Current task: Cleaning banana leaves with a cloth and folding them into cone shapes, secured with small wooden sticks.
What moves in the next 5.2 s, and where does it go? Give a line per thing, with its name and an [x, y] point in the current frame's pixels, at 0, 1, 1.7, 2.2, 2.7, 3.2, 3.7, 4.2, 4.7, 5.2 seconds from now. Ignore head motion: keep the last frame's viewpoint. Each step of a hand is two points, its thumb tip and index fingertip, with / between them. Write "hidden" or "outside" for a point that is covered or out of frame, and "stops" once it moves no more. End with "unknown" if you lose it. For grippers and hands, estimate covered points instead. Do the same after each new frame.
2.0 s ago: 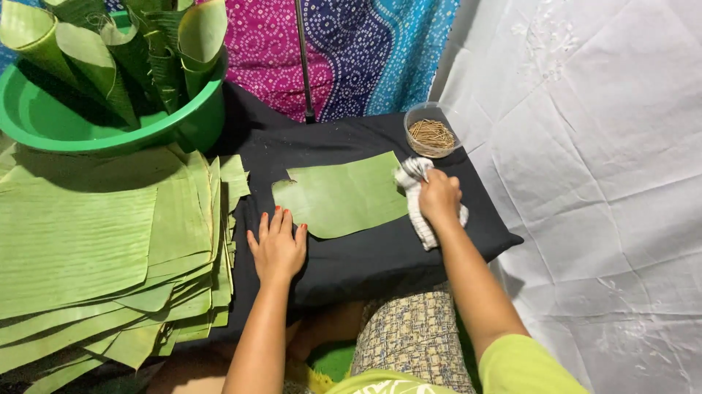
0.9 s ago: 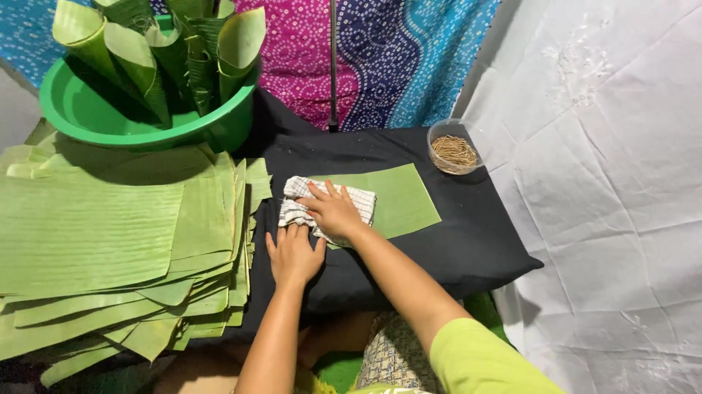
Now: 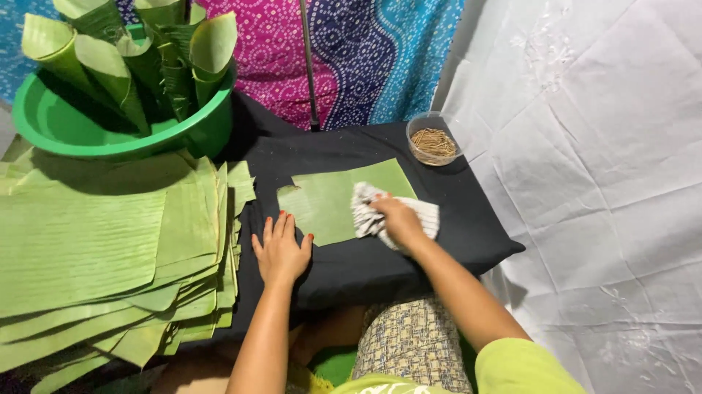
green banana leaf piece with a torn corner: [343, 202] [348, 204] [368, 185] [352, 171] [344, 149] stops
white checkered cloth: [393, 214] [473, 202] [473, 202] [473, 202] [464, 179] [328, 223] [349, 167] [354, 205] [388, 194] [399, 188]
left hand: [310, 235]/[291, 218] [308, 231]/[313, 226] [310, 227]/[287, 200] [304, 232]/[281, 213] [303, 242]/[296, 229] [345, 264]/[325, 252] [348, 264]/[321, 241] stops
right hand: [392, 211]/[370, 206] [415, 220]/[405, 200] [436, 184]/[432, 185] [435, 177]/[439, 163] [475, 181]/[477, 170] [308, 242]/[296, 233] [335, 171]/[328, 162] [337, 219]/[330, 198] [378, 188]/[373, 180] [381, 190]/[378, 176]

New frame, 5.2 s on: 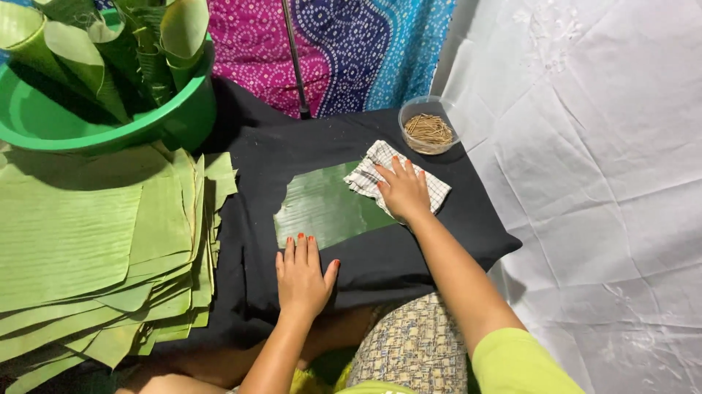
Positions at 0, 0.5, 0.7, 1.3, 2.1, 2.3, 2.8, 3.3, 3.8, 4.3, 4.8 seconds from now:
white checkered cloth: [397, 182] [359, 187] [322, 201] [392, 172] [370, 183] [395, 170] [341, 189] [392, 166] [391, 178] [345, 208] [439, 177]
left hand: [339, 262]/[312, 240] [336, 262]/[312, 239] [335, 263]/[310, 240] [335, 263]/[310, 240] [334, 264]/[310, 240] [335, 264]/[310, 241] [334, 264]/[309, 242] [335, 263]/[310, 241] [334, 264]/[309, 242] [335, 264]/[313, 253] [319, 253]/[312, 236]
right hand: [377, 184]/[375, 169] [341, 196]/[330, 182] [304, 219]/[294, 205] [366, 177]/[368, 159] [347, 190]/[353, 166] [376, 170]/[376, 157] [320, 197]/[318, 178] [379, 169]/[377, 154] [375, 186]/[370, 171] [325, 227]/[318, 205] [451, 189]/[448, 173]

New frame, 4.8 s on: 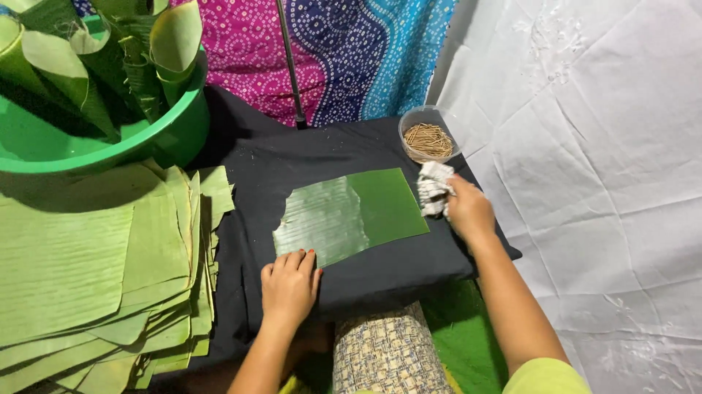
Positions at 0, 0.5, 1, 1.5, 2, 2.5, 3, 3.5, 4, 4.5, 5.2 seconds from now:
green banana leaf piece with a torn corner: [351, 214] [351, 214] [356, 209] [362, 225] [345, 202] [334, 192] [311, 186] [315, 189] [305, 196] [280, 184] [277, 184]
white checkered cloth: [439, 189] [458, 202] [463, 206] stops
left hand: [317, 270]/[310, 253] [315, 266]/[314, 258] [304, 247]/[304, 247] [309, 273]/[288, 241] [269, 224]/[273, 213] [290, 208]/[282, 201] [277, 214]/[287, 177] [275, 215]/[290, 182] [269, 216]/[289, 189] [309, 225]/[300, 204] [271, 203]/[259, 180]
right hand: [451, 198]/[446, 182] [444, 209]/[437, 184] [421, 238]/[407, 210] [424, 214]/[419, 212] [424, 163]/[423, 162] [396, 170]/[397, 168] [365, 159]/[351, 176] [327, 174]/[316, 194] [338, 145]/[313, 189] [316, 152]/[294, 159] [334, 199]/[336, 196]

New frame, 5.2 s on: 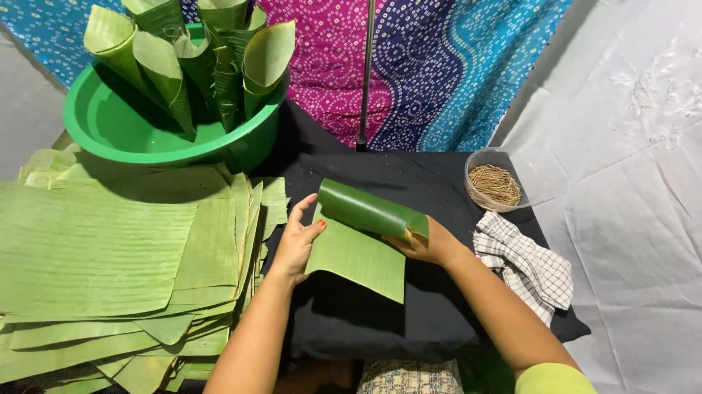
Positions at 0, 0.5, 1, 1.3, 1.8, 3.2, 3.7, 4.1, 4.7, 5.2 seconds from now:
green banana leaf piece with a torn corner: [364, 232] [378, 245] [369, 242] [373, 243] [368, 225] [430, 253] [409, 165] [447, 171] [475, 157] [449, 147]
left hand: [322, 223]/[314, 197] [346, 252]/[336, 219] [330, 241]/[345, 227] [333, 244]/[340, 223] [299, 218]/[295, 215] [375, 285]/[373, 278] [394, 207]/[426, 212] [420, 184]/[433, 217] [448, 202]/[453, 196] [432, 193]/[443, 186]
right hand: [387, 232]/[390, 228] [409, 203]/[394, 209] [444, 187]/[390, 230] [409, 203]/[399, 208] [403, 222]/[383, 219] [422, 253]/[421, 242] [445, 189]/[455, 145] [433, 221]/[433, 188] [445, 193]/[485, 149] [521, 170]/[520, 159]

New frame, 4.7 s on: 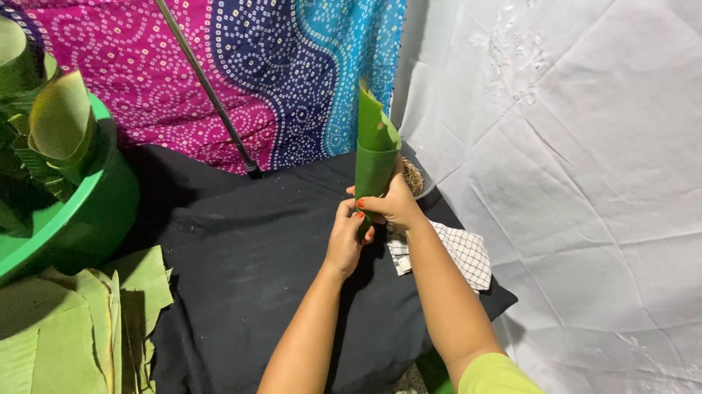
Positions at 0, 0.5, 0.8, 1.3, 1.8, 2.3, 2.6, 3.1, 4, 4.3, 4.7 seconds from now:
green banana leaf piece with a torn corner: [374, 156] [346, 152] [337, 155] [328, 154] [333, 155] [340, 154] [342, 154] [339, 150] [347, 149] stops
left hand: [360, 211]/[365, 202] [342, 205]/[352, 194] [336, 204]/[346, 193] [331, 202]/[340, 192] [333, 203]/[344, 192] [337, 203]/[346, 193] stops
right hand: [355, 202]/[383, 144] [423, 158]/[418, 148] [397, 171]/[392, 172] [389, 169]/[383, 168] [383, 166]/[386, 166] [388, 173]/[389, 173] [395, 172]/[394, 172] [365, 195]/[358, 196] stops

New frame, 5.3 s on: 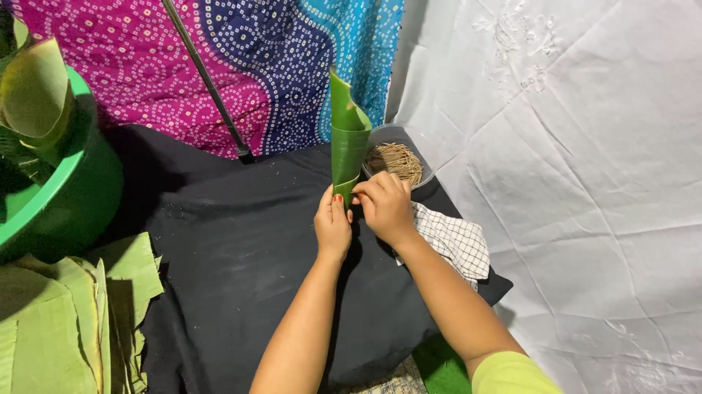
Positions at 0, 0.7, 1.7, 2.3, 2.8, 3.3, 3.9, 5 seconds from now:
green banana leaf piece with a torn corner: [349, 140] [351, 138] [353, 141] [354, 140] [363, 143] [357, 140] [364, 135] [344, 139]

